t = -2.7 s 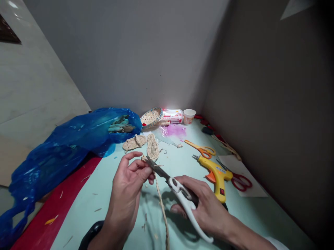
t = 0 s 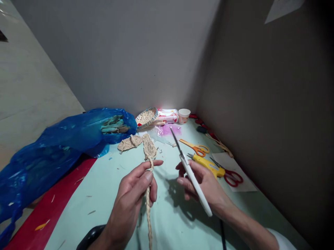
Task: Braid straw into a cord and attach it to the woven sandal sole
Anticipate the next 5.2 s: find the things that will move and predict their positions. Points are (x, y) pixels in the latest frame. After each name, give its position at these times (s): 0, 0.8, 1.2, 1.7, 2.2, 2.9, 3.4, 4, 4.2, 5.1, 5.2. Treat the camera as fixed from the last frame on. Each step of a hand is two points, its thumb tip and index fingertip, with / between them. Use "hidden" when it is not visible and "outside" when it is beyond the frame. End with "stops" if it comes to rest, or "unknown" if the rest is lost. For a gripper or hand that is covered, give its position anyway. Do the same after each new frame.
white-handled scissors: (189, 172) (190, 169) (186, 173) (187, 169) (185, 167) (191, 168) (192, 170) (197, 170) (199, 171) (176, 186) (176, 185)
woven sandal sole with braided straw cord: (150, 170) (166, 175) (166, 180) (170, 181) (171, 183) (172, 182) (172, 183) (171, 181) (172, 181) (151, 173) (151, 172)
left hand: (153, 170)/(159, 159) (164, 172)/(167, 168) (169, 178)/(165, 175) (171, 180)/(171, 175) (173, 181)/(170, 171) (176, 185)/(169, 169) (172, 181)/(167, 166) (174, 184)/(166, 165) (174, 183)/(166, 164) (154, 172)/(144, 151) (154, 172)/(145, 150)
right hand: (175, 182)/(178, 172) (175, 184)/(179, 168) (170, 189)/(176, 173) (171, 185)/(178, 168) (173, 187)/(181, 168) (173, 191)/(185, 172) (174, 191)/(185, 172) (174, 188)/(188, 173) (175, 189)/(188, 174) (175, 209)/(168, 179) (175, 210)/(168, 178)

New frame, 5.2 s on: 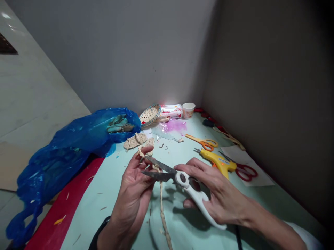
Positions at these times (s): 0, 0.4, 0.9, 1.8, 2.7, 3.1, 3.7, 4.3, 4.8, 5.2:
white-handled scissors: (183, 181) (184, 182) (184, 184) (190, 166) (190, 169) (192, 172) (191, 175) (190, 179) (190, 177) (192, 176)
woven sandal sole with braided straw cord: (156, 168) (156, 169) (157, 171) (172, 175) (176, 179) (174, 178) (175, 183) (169, 182) (172, 180) (173, 181)
left hand: (159, 168)/(148, 146) (158, 170)/(150, 148) (158, 168)/(149, 147) (178, 180)/(172, 164) (180, 177)/(175, 163) (181, 179)/(172, 165) (176, 175)/(172, 168) (172, 176)/(166, 167) (176, 176)/(170, 173) (174, 175)/(174, 173)
right hand: (183, 206)/(174, 173) (183, 202)/(176, 178) (184, 197)/(178, 182) (176, 187)/(176, 166) (181, 185)/(176, 174) (174, 193)/(182, 178) (177, 198)/(187, 186) (173, 204)/(185, 190) (177, 196)/(180, 182) (175, 192)/(187, 185)

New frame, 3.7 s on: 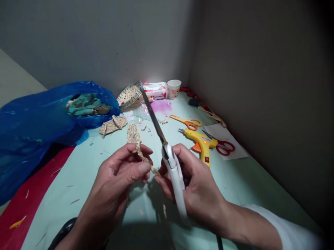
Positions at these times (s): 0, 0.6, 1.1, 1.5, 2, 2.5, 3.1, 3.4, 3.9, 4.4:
white-handled scissors: (170, 156) (169, 161) (168, 159) (170, 158) (164, 160) (167, 154) (168, 157) (163, 164) (161, 164) (161, 167)
woven sandal sole with braided straw cord: (151, 167) (143, 167) (146, 164) (149, 165) (145, 165) (144, 160) (146, 167) (148, 170) stops
left hand: (151, 158)/(148, 151) (146, 160)/(141, 150) (152, 160)/(146, 157) (150, 159)/(151, 157) (149, 157)/(151, 148) (140, 150)/(147, 147) (153, 161)/(148, 166) (154, 162)/(149, 169) (154, 163)/(150, 174) (156, 181)/(156, 186)
right hand: (153, 183)/(165, 169) (148, 190)/(163, 173) (149, 183)/(157, 166) (150, 178)/(164, 168) (147, 178)/(155, 166) (151, 170)/(159, 164) (151, 178)/(160, 162) (146, 179)/(156, 167) (144, 185)/(157, 168) (143, 179)/(155, 171)

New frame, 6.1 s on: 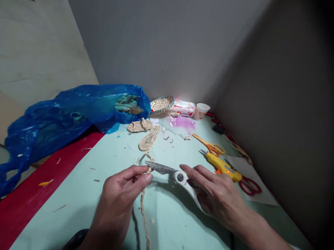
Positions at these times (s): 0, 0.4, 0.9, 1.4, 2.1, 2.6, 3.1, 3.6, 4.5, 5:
white-handled scissors: (181, 178) (196, 164) (186, 153) (191, 159) (231, 136) outside outside (314, 107) (242, 85) (193, 80)
woven sandal sole with braided straw cord: (150, 169) (155, 164) (171, 163) (179, 172) (208, 141) (271, 107) (291, 96) (267, 112) (207, 101) (167, 96)
left hand: (155, 172)/(151, 169) (156, 174)/(153, 165) (163, 186)/(163, 177) unknown
right hand: (199, 185)/(182, 171) (180, 173)/(184, 169) (169, 166)/(174, 154) (180, 174)/(181, 161) (214, 141)/(213, 134) (290, 104)/(285, 91) (307, 97)/(311, 87) (275, 112)/(276, 106) (211, 98)/(214, 91) (169, 92)/(176, 88)

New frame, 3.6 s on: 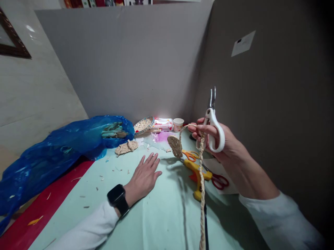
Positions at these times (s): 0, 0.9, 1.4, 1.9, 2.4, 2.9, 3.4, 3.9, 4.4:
white-handled scissors: (213, 120) (169, 116) (141, 117) (145, 122) (151, 123) (173, 138) (176, 149) (180, 159) (178, 170)
woven sandal sole with braided straw cord: (195, 126) (155, 126) (130, 127) (135, 131) (134, 142) (149, 159) (148, 165) (146, 154) (140, 155)
left hand: (160, 171)/(160, 160) (92, 219)/(97, 196) (148, 219)/(151, 191) (53, 196)/(56, 190) (126, 143)/(133, 156) (141, 161)/(138, 171) (141, 168)/(142, 173) (140, 155)/(141, 161) (137, 155)/(140, 160)
right hand: (197, 126)/(200, 121) (156, 125)/(159, 119) (129, 126)/(134, 122) (134, 131)/(138, 125) (139, 142)/(139, 131) (160, 156)/(159, 145) (158, 169)/(164, 153) (182, 171)/(173, 157) (204, 182)/(175, 156)

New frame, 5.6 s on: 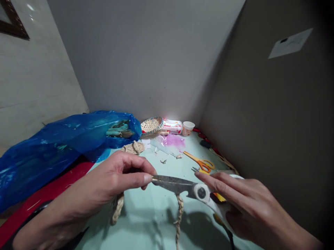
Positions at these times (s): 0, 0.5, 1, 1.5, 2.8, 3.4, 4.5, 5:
white-handled scissors: (202, 193) (215, 176) (208, 187) (198, 192) (198, 182) (210, 188) (200, 197) (225, 152)
woven sandal sole with braided straw cord: (155, 179) (165, 179) (175, 184) (169, 187) (151, 165) (153, 178) (156, 164) (154, 158)
left hand: (155, 174)/(157, 186) (159, 175)/(161, 184) (175, 183)/(178, 180) (169, 178)/(168, 191) (151, 162)/(148, 175) (157, 173)/(163, 181) (155, 163)/(157, 165) (133, 148)/(142, 155)
right hand: (231, 199)/(199, 175) (195, 192)/(195, 179) (196, 224)/(189, 192) outside/(182, 201) (210, 182)/(189, 163) (237, 188)/(210, 164) (178, 244)/(176, 199) (195, 180)/(190, 153)

